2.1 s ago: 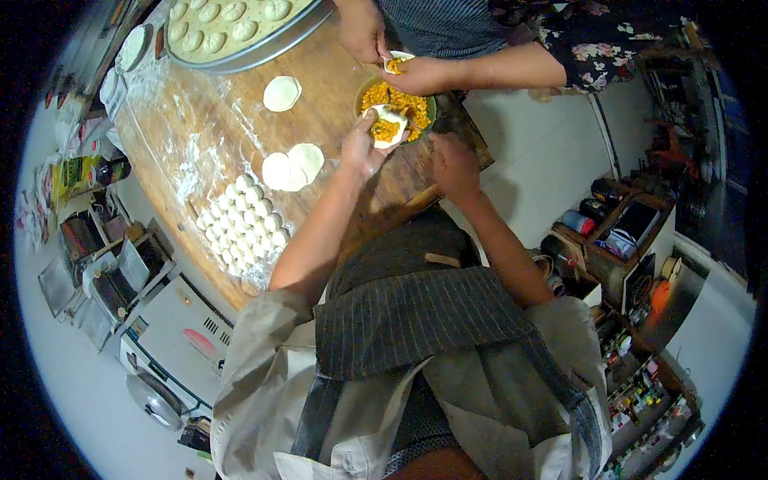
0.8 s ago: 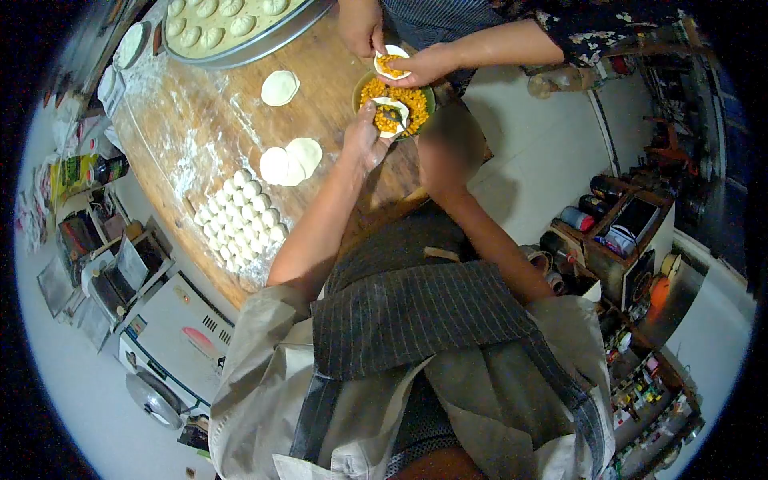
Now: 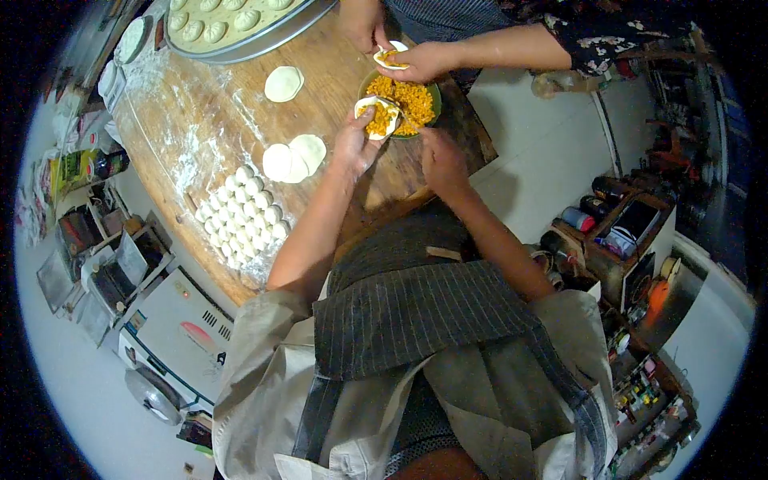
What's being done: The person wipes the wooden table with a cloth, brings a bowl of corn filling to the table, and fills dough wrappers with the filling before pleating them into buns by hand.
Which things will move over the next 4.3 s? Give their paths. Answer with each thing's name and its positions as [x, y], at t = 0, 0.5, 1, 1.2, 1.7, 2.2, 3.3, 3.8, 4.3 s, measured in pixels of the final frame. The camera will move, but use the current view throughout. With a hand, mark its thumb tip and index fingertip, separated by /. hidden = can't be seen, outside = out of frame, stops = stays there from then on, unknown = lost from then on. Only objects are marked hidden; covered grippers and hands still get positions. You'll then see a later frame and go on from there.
dough wrapper with corn filling (bun): [377, 118] [376, 118] [387, 126] [389, 130] [390, 136] [392, 139] [401, 121] [400, 125] [402, 129]
metal spoon: [414, 122] [413, 116] [405, 106] [405, 106] [405, 106] [405, 106] hidden hidden hidden
left hand: [370, 108]/[374, 99] [371, 112]/[375, 100] [389, 123]/[392, 110] [394, 129]/[397, 115] [396, 133]/[397, 123] [402, 137]/[404, 125] [408, 120]/[407, 107] [408, 127]/[410, 112] [408, 128]/[413, 117]
right hand: [427, 140]/[424, 129] [426, 135]/[424, 126] [421, 114]/[415, 106] [410, 122]/[410, 124] [407, 128]/[407, 133] [405, 128]/[407, 130] [421, 127]/[427, 128] [420, 127]/[423, 123] [420, 128]/[423, 123]

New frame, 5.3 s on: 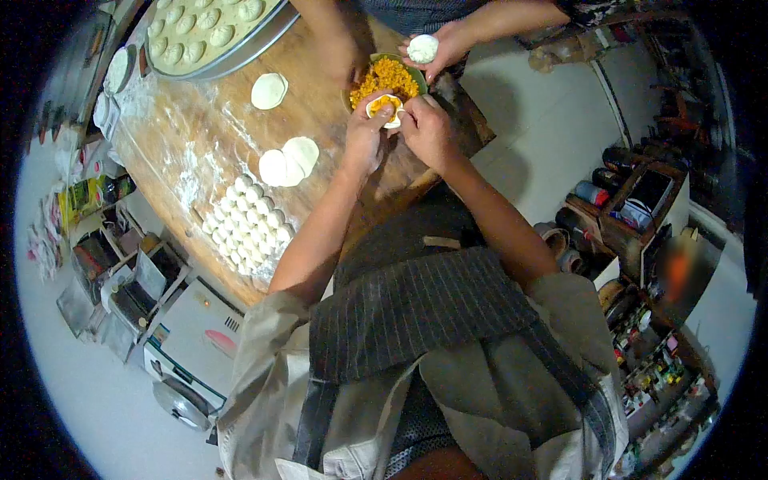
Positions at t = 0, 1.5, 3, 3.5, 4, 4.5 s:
dough wrapper with corn filling (bun): [384, 112] [384, 113] [394, 117] [393, 125] [394, 120] [390, 127]
left hand: [389, 104]/[391, 95] [389, 108]/[389, 97] [384, 89]/[407, 98] [389, 94]/[408, 113] [386, 94]/[403, 101] [389, 93]/[405, 114]

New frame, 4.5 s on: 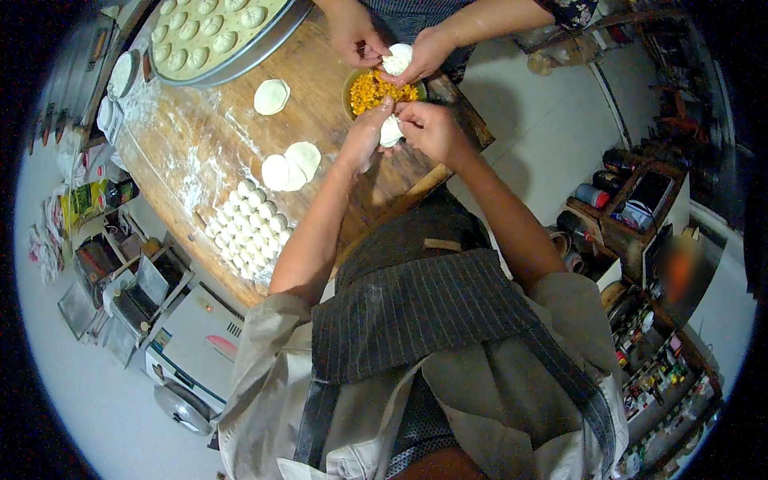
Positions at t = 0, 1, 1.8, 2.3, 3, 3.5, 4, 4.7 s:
dough wrapper with corn filling (bun): [390, 131] [388, 132] [381, 149] [373, 134] [363, 136] [322, 141] [256, 45] outside
left hand: [388, 98]/[404, 119] [388, 99]/[408, 117] [358, 103]/[405, 107] [358, 107]/[383, 106] [343, 110]/[368, 106] [296, 122]/[322, 116] [257, 145]/[278, 129] [239, 169]/[256, 157]
right hand: [399, 126]/[401, 124] [398, 133]/[395, 123] [394, 131]/[386, 123] [396, 133]/[400, 127] [379, 135]/[381, 123] [328, 160]/[308, 121] [258, 58]/[248, 34] outside

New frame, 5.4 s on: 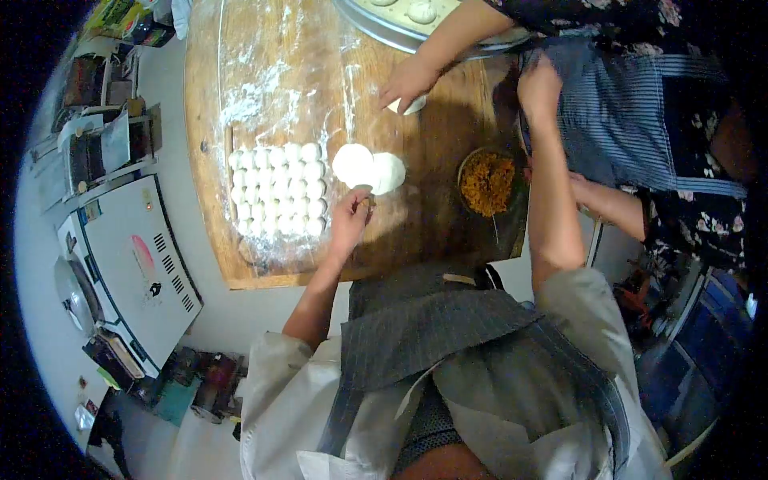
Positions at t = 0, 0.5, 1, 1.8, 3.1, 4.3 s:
metal spoon: [493, 223] [493, 223] [491, 208] [520, 209] [498, 223] [498, 218]
round dough wrapper: [353, 164] [353, 164] [366, 180] [438, 223] [476, 200] [475, 197]
left hand: [364, 200]/[368, 191] [361, 164]/[380, 159] [361, 202]/[360, 192] [449, 234]/[452, 219] [483, 190]/[490, 193] [481, 184]/[489, 188]
right hand: [527, 65]/[535, 55] [512, 229]/[519, 224] [491, 227]/[507, 221] [525, 219]/[525, 216] [509, 252]/[506, 243] [503, 238]/[504, 230]

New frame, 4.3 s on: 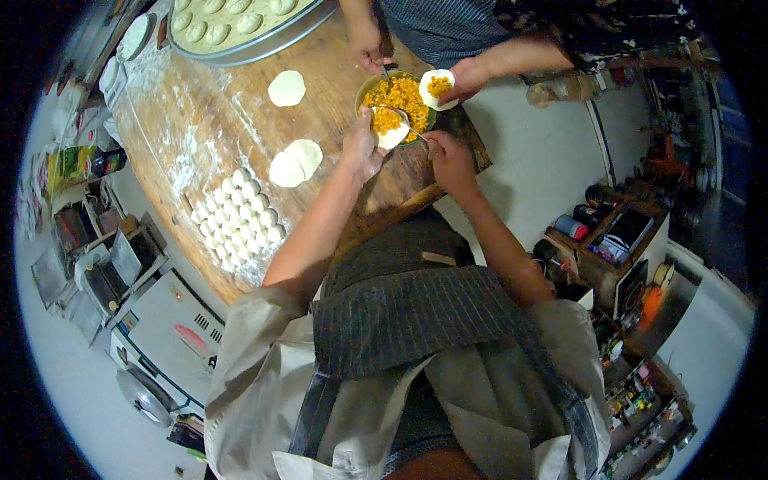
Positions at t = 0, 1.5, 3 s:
metal spoon: [412, 128] [405, 126] [392, 139]
round dough wrapper: [389, 127] [384, 129] [363, 128]
left hand: [368, 109]/[385, 109] [370, 116]/[382, 113] [372, 125]/[364, 114]
right hand: [429, 145]/[427, 136] [420, 155]/[421, 144] [417, 163]/[413, 159]

